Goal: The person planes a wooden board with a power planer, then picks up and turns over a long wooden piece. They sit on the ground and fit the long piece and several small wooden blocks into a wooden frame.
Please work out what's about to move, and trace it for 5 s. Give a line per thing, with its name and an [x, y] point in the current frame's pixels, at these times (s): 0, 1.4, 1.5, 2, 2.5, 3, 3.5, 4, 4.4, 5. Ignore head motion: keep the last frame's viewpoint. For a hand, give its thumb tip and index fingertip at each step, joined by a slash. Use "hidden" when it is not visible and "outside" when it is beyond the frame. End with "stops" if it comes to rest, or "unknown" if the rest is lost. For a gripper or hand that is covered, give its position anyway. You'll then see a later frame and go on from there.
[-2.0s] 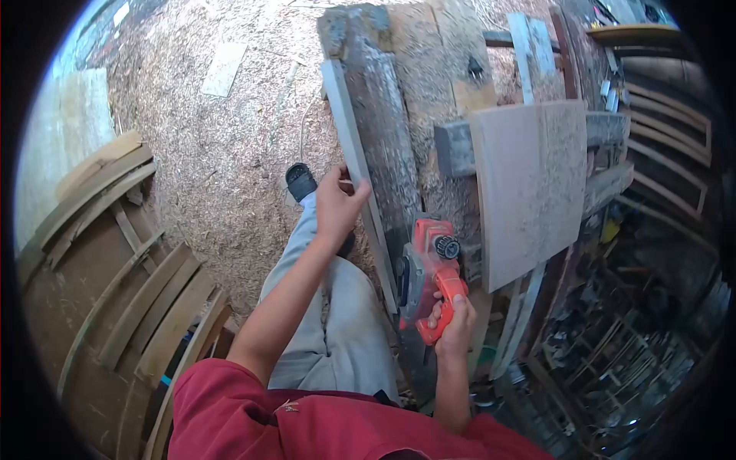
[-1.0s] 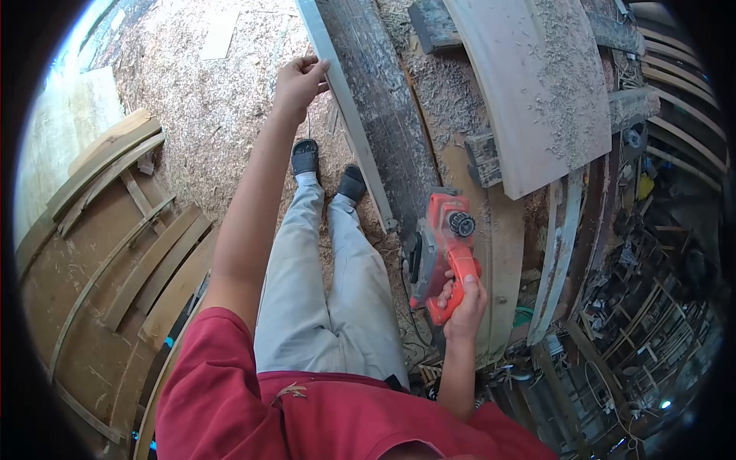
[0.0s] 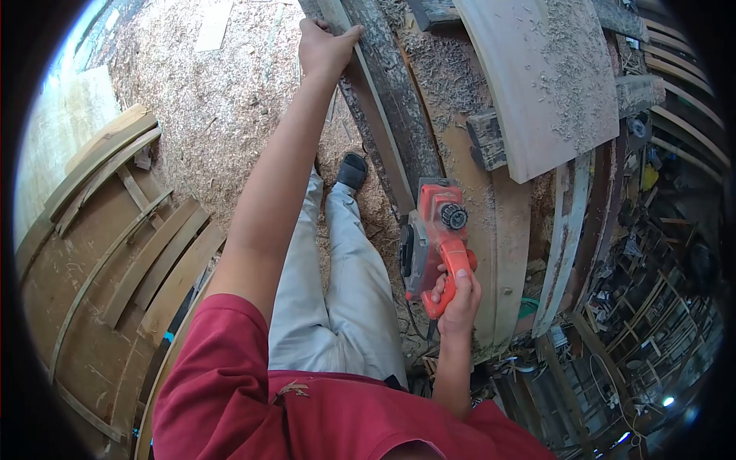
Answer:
red electric power planer: [438, 242] [430, 246] [430, 252] [429, 263] [423, 250] [421, 235] [411, 206] [396, 162] [367, 99] [318, 6]
long narrow wooden strip: [365, 90] [355, 89] [355, 96] [357, 107] [356, 106] [355, 108] [353, 105] [354, 76] stops
left hand: [362, 29]/[322, 29] [348, 42]/[309, 19] [345, 40]/[322, 20] [346, 40]/[326, 12] [345, 40]/[327, 12] [341, 41]/[305, 13] [341, 35]/[306, 10] [302, 20]/[291, 2] [234, 24]/[246, 20] [217, 22]/[234, 25]
right hand: [461, 269]/[443, 267] [451, 278]/[435, 277] [450, 284]/[435, 284] [442, 297]/[435, 300] [436, 284]/[431, 282] [432, 271]/[428, 268] [424, 244]/[423, 245] [410, 200]/[407, 203] [383, 129]/[379, 137] [329, 14]/[328, 33]

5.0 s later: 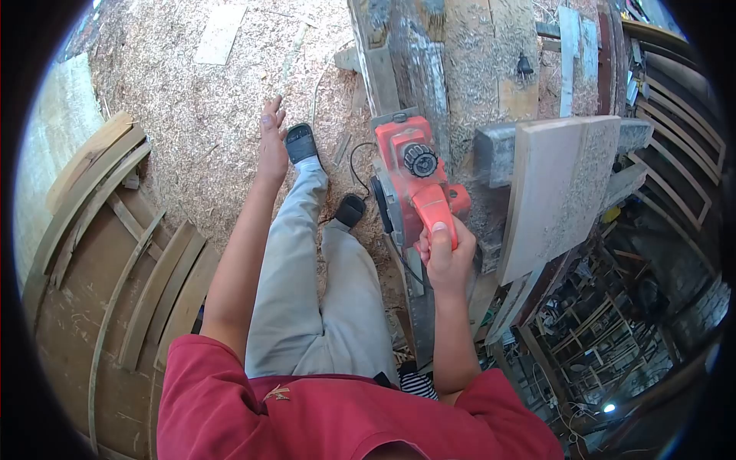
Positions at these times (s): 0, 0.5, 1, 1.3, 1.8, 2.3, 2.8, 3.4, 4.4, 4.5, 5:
red electric power planer: [416, 182] [405, 123] [389, 78] [380, 59] [435, 109] [458, 263] [449, 272] [439, 282] [402, 174] [400, 167] [385, 128]
long narrow wooden strip: [388, 149] [388, 149] [388, 149] [388, 149] [388, 149] [388, 149] [393, 190] [405, 227] [405, 227] [404, 229] [408, 213]
left hand: [265, 111]/[276, 97] [243, 83]/[250, 77] [239, 80]/[241, 75] [229, 87]/[237, 79] [271, 105]/[277, 98] [403, 191]/[370, 152] [412, 164]/[369, 133] [361, 229]/[357, 207] [389, 239]/[368, 181] [396, 241]/[371, 183] [407, 243]/[374, 188]
right hand: [435, 224]/[423, 228] [434, 166]/[416, 174] [428, 109]/[410, 131] [428, 75]/[406, 100] [502, 135]/[459, 128] [484, 291]/[463, 285] unknown

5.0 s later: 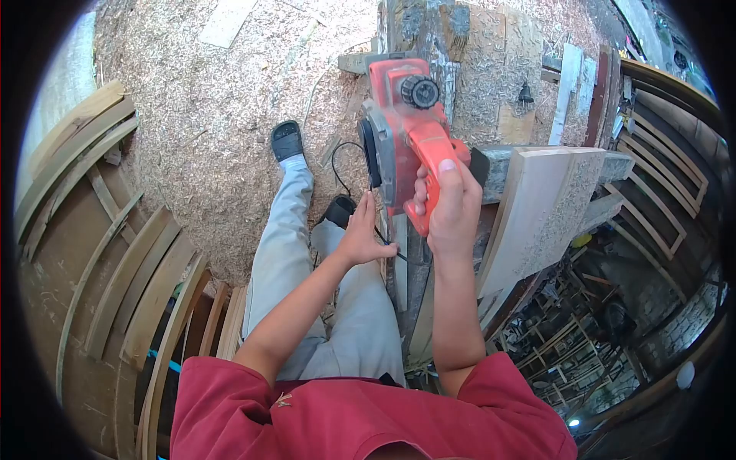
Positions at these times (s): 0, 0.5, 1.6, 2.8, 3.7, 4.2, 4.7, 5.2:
red electric power planer: [409, 135] [444, 165] [405, 131] [406, 166] [461, 241] [452, 310] [444, 327] [435, 322]
long narrow wooden strip: [399, 221] [396, 210] [398, 226] [401, 247] [391, 193] [373, 166] [355, 167] [346, 145]
left hand: [395, 250]/[367, 193] [393, 248]/[363, 195] [395, 252]/[364, 199] [395, 255]/[366, 200] [406, 229]/[371, 179] [415, 217]/[388, 190] [408, 209]/[387, 181] [408, 192]/[388, 154]
right hand: [449, 156]/[422, 168] [496, 202]/[462, 190] [443, 160]/[415, 171] [432, 207]/[414, 211] [495, 282]/[467, 263] [466, 336]/[450, 324] [454, 346]/[442, 338] [445, 342]/[433, 336]

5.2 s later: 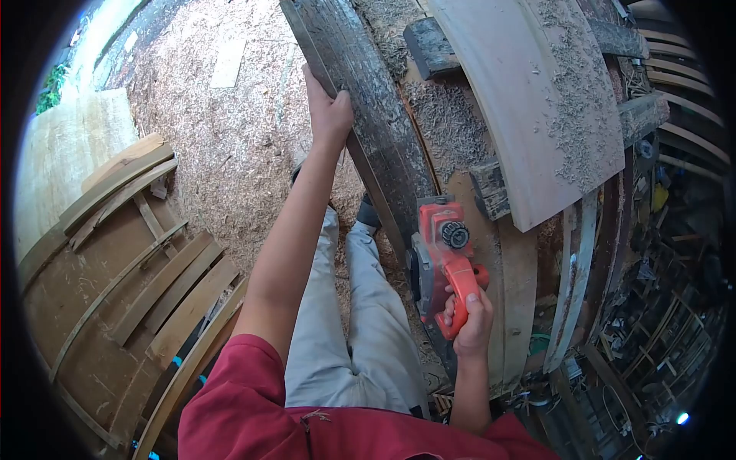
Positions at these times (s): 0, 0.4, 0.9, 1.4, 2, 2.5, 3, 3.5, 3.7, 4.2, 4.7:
red electric power planer: [445, 260] [442, 266] [436, 302] [422, 300] [412, 278] [399, 239] [357, 157] [320, 82] [311, 60] [279, 11] outside
long narrow wooden strip: [348, 132] [358, 142] [381, 179] [380, 185] [385, 189] [395, 123] stops
left hand: [341, 90]/[308, 65] [348, 85]/[310, 63] [359, 164]/[335, 143] [367, 168]/[339, 144] [365, 168]/[334, 145] [289, 128]/[304, 120] [256, 142]/[281, 136] [246, 96]/[269, 97] [241, 79]/[263, 82] [230, 68]/[250, 74] [231, 65]/[249, 72]
right hand: [470, 293]/[451, 287] [466, 303]/[447, 297] [452, 340]/[444, 340] [435, 337]/[432, 334] [422, 316]/[421, 314] [410, 278]/[408, 277] [373, 183]/[369, 197] [332, 98]/[327, 115] [321, 71]/[317, 87] [290, 1]/[286, 24] outside

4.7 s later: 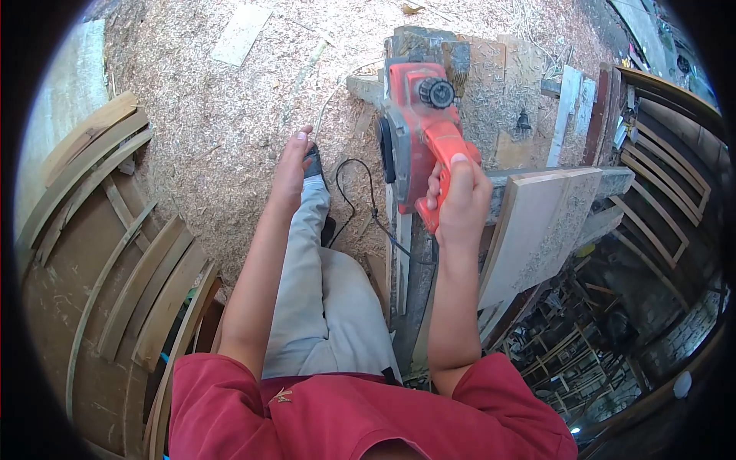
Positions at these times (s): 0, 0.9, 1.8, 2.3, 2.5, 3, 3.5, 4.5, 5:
red electric power planer: [422, 131] [458, 245] [422, 182] [422, 120] [429, 117] [419, 181] [425, 119] [427, 118] [420, 189]
long narrow wooden strip: [404, 219] [431, 238] [408, 244] [405, 214] [402, 210] [399, 236] [400, 228] [403, 212] [400, 238]
left hand: [300, 133]/[308, 128] [406, 222]/[382, 170] [408, 266]/[393, 213] [408, 267]/[366, 212] stops
right hand: [458, 153]/[437, 173] [483, 267]/[461, 267] [451, 209]/[428, 217] [463, 141]/[434, 156] [481, 142]/[448, 151] [454, 213]/[431, 223] [475, 138]/[444, 150] [476, 134]/[445, 149] [452, 216]/[431, 229]

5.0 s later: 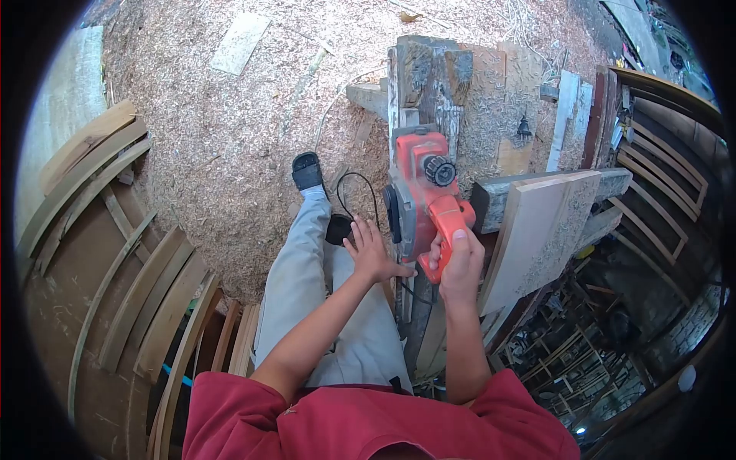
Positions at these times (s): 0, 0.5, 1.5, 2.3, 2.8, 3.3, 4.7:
red electric power planer: [428, 199] [443, 132] [455, 314] [433, 322] [431, 321] [429, 318] [429, 315]
long narrow wooden strip: [407, 247] [408, 219] [376, 252] [341, 305] [335, 309] [334, 316] [334, 383]
left hand: [413, 274]/[365, 221] [410, 273]/[365, 222] [372, 247]/[362, 226] [304, 289]/[309, 274] [307, 282]/[314, 274] [310, 288]/[334, 271] [301, 391]/[336, 372]
right hand: [460, 225]/[439, 238] [493, 152]/[458, 154] [462, 325]/[450, 325] [448, 324]/[435, 324] [447, 323]/[433, 324] [447, 321]/[433, 322] [444, 320]/[442, 314]

